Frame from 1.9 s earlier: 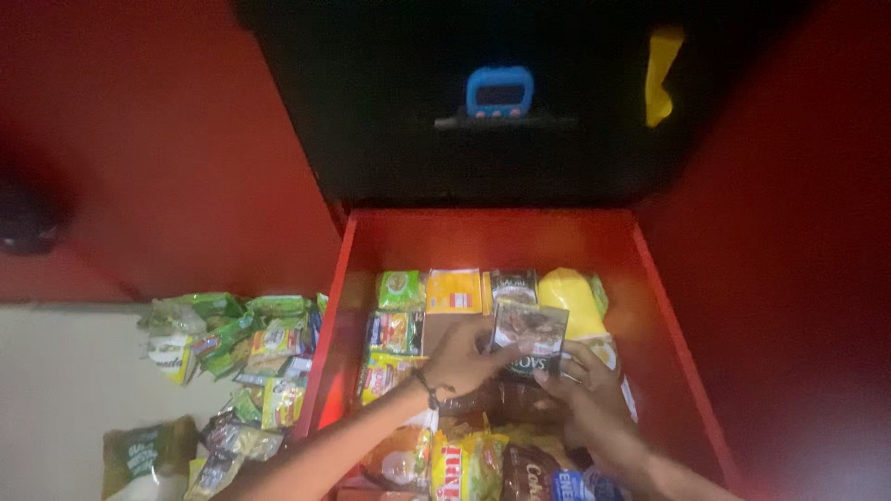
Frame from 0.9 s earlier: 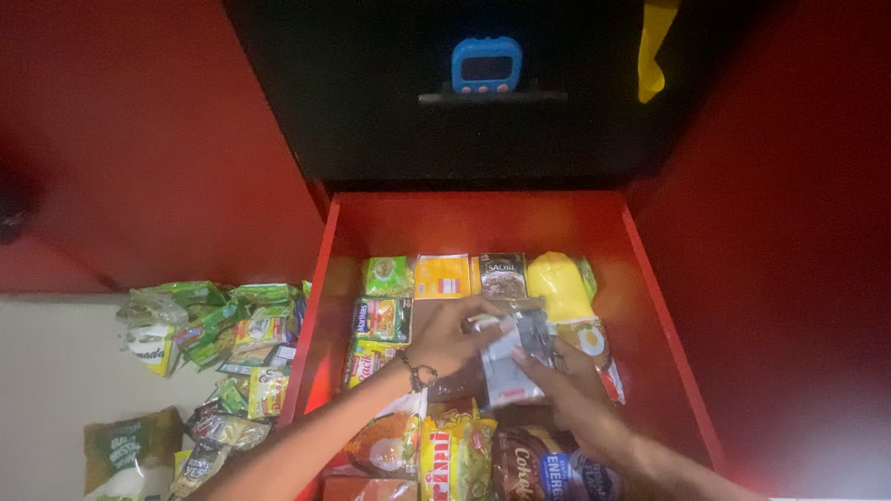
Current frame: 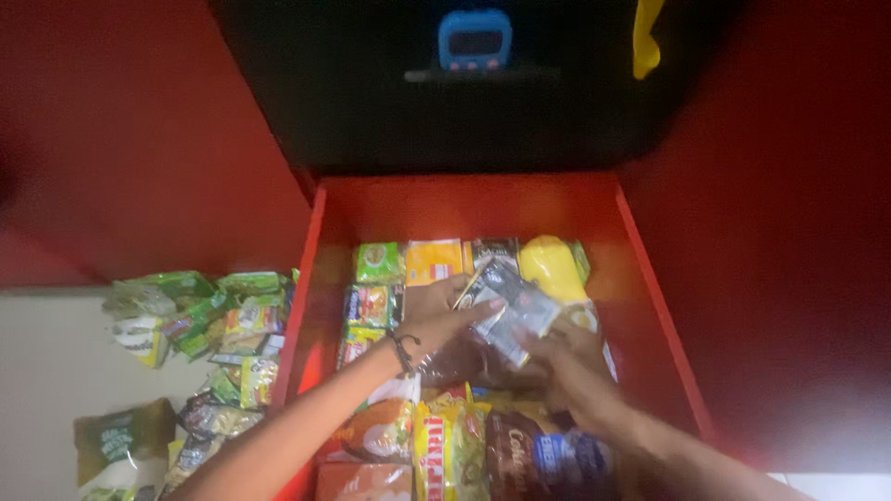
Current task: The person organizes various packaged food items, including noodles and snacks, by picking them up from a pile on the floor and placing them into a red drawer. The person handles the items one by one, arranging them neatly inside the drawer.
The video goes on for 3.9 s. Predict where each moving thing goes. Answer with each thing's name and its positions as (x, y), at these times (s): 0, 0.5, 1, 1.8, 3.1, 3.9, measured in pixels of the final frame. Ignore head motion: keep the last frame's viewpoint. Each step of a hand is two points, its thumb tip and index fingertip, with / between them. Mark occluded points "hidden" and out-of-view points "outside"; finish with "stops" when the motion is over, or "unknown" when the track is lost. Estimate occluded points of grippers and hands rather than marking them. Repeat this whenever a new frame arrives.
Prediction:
dark Saori sauce sachet: (508, 312) (545, 343) (530, 280) (362, 350) hidden hidden
left hand: (499, 305)/(499, 290) (490, 350)/(516, 338) (397, 235)/(389, 233) (373, 225)/(366, 229) (436, 314)/(438, 287) (92, 468)/(94, 464)
right hand: (520, 326)/(514, 319) (546, 308)/(534, 305) (517, 278)/(514, 255) (359, 383)/(344, 366) (535, 354)/(533, 340) (171, 398)/(161, 390)

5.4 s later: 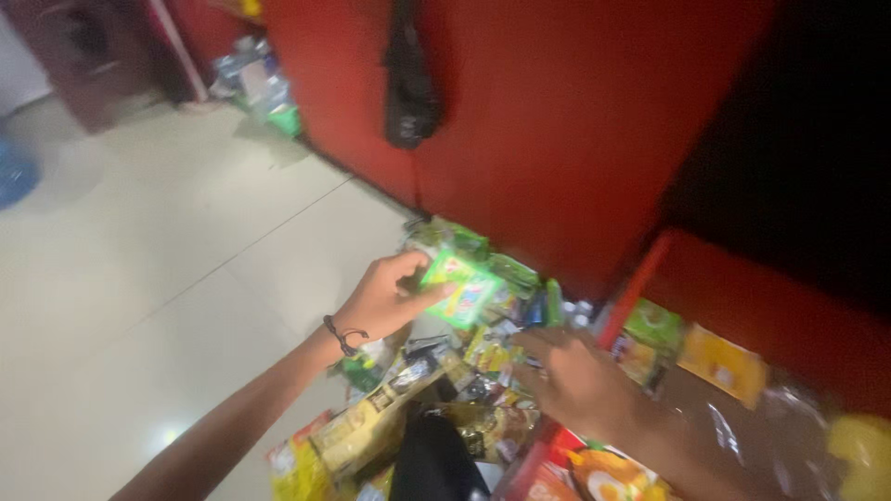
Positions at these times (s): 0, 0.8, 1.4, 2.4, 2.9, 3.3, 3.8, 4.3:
bright green sachet: (461, 288) (818, 460) (820, 487) (832, 494) outside outside outside outside
left hand: (449, 293)/(442, 285) (837, 495)/(813, 477) outside/(788, 468) (809, 476)/(796, 472) outside/(787, 495) outside/(800, 490) outside/(803, 493) outside/(798, 496)
right hand: (511, 365)/(517, 347) (855, 498)/(827, 488) outside/(832, 490) outside/(804, 489) outside outside/(809, 493) outside outside

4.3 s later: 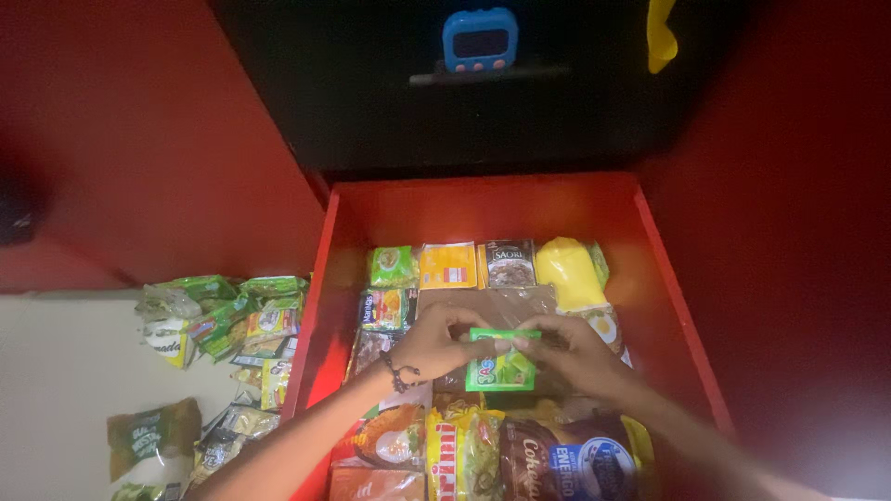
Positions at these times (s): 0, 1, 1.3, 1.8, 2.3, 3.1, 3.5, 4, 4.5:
bright green sachet: (503, 360) (537, 291) (580, 227) (576, 281) (503, 365) (391, 335) (401, 339) (572, 238) (601, 263)
left hand: (503, 350)/(497, 346) (490, 311)/(484, 299) (433, 250)/(431, 241) (429, 257)/(428, 252) (426, 264)/(424, 258) (417, 247)/(410, 245) (402, 262)/(400, 258) (415, 256)/(396, 249) (406, 257)/(394, 252)
right hand: (520, 346)/(513, 347) (543, 311)/(544, 281) (611, 243)/(615, 221) (593, 278)/(590, 264) (502, 359)/(498, 346) (410, 364)/(392, 336) (411, 362)/(413, 316) (584, 240)/(591, 231) (604, 246)/(615, 240)

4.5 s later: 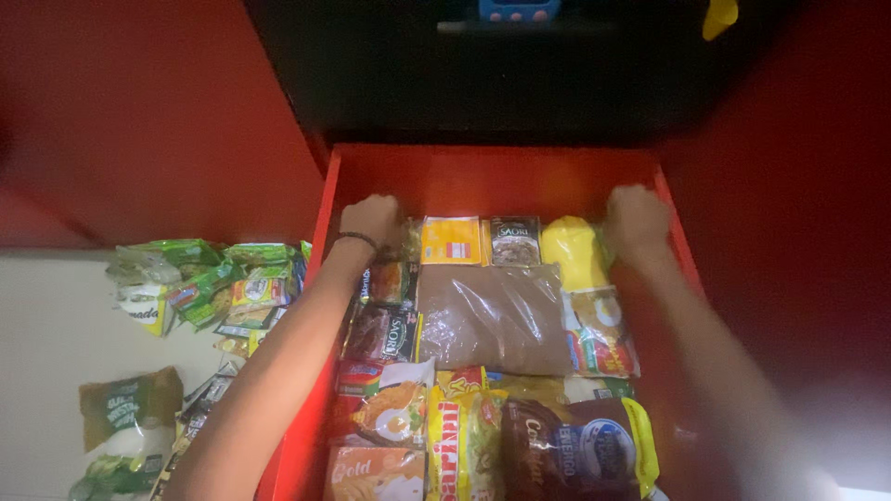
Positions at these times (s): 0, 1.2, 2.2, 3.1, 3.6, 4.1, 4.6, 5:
left hand: (404, 226)/(392, 220) (403, 231)/(394, 226) (408, 236)/(395, 228) (411, 250)/(398, 236) (421, 273)/(422, 258) (419, 263)/(429, 241) (98, 362)/(88, 338) (155, 409)/(152, 407)
right hand: (609, 223)/(621, 217) (590, 232)/(591, 229) (570, 282)/(585, 252) (582, 256)/(588, 245) (568, 253)/(567, 247) (568, 280)/(557, 255) (191, 318)/(175, 306) (204, 323)/(192, 305)

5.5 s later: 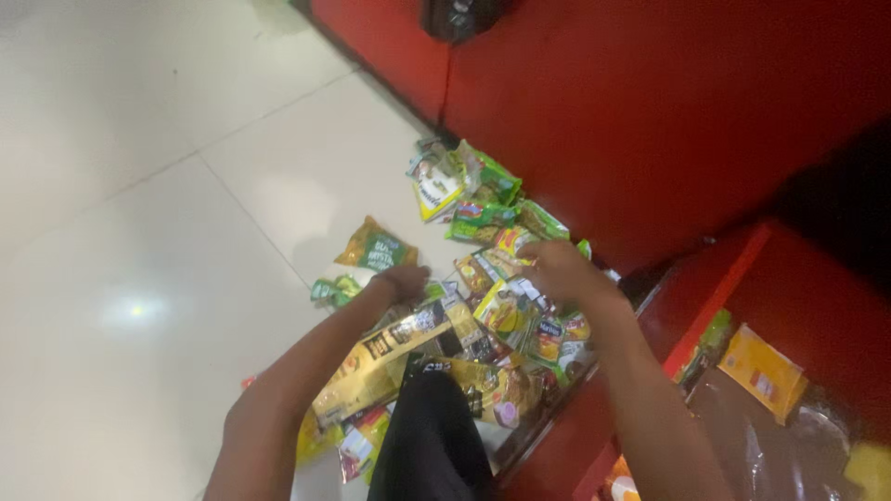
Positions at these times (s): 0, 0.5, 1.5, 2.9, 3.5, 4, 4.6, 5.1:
green Marinasi seasoning sachet: hidden (423, 258) outside outside outside outside outside outside
left hand: (423, 295)/(418, 288) (432, 274)/(420, 251) outside outside outside outside outside outside
right hand: (518, 271)/(518, 254) (518, 277)/(519, 264) outside outside outside outside outside outside

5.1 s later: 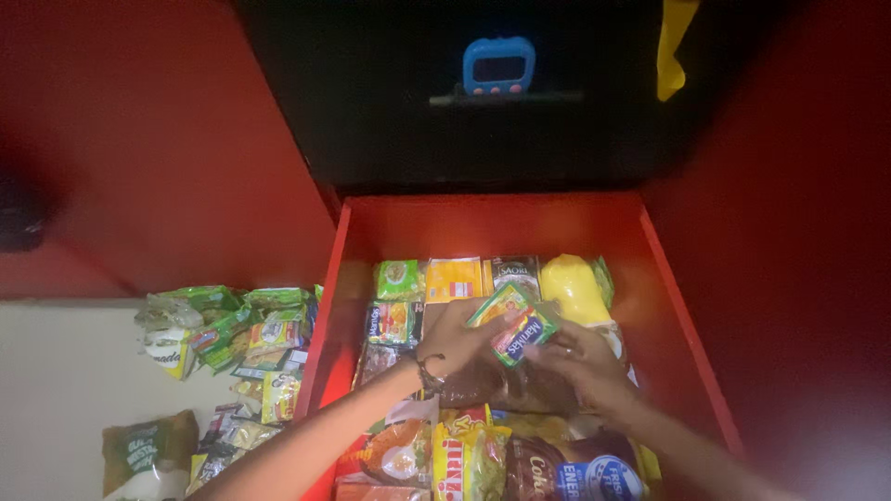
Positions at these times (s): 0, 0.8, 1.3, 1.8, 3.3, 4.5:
green Marinasi seasoning sachet: (511, 324) (534, 320) (413, 336) (387, 373) (379, 359) hidden
left hand: (514, 321)/(515, 318) (443, 298)/(437, 289) (417, 242)/(414, 239) (413, 242)/(411, 242) (478, 361)/(477, 330) (479, 330)/(472, 306)
right hand: (539, 346)/(534, 340) (537, 334)/(533, 309) (413, 327)/(414, 310) (376, 406)/(372, 397) (538, 367)/(548, 362) (533, 363)/(542, 352)

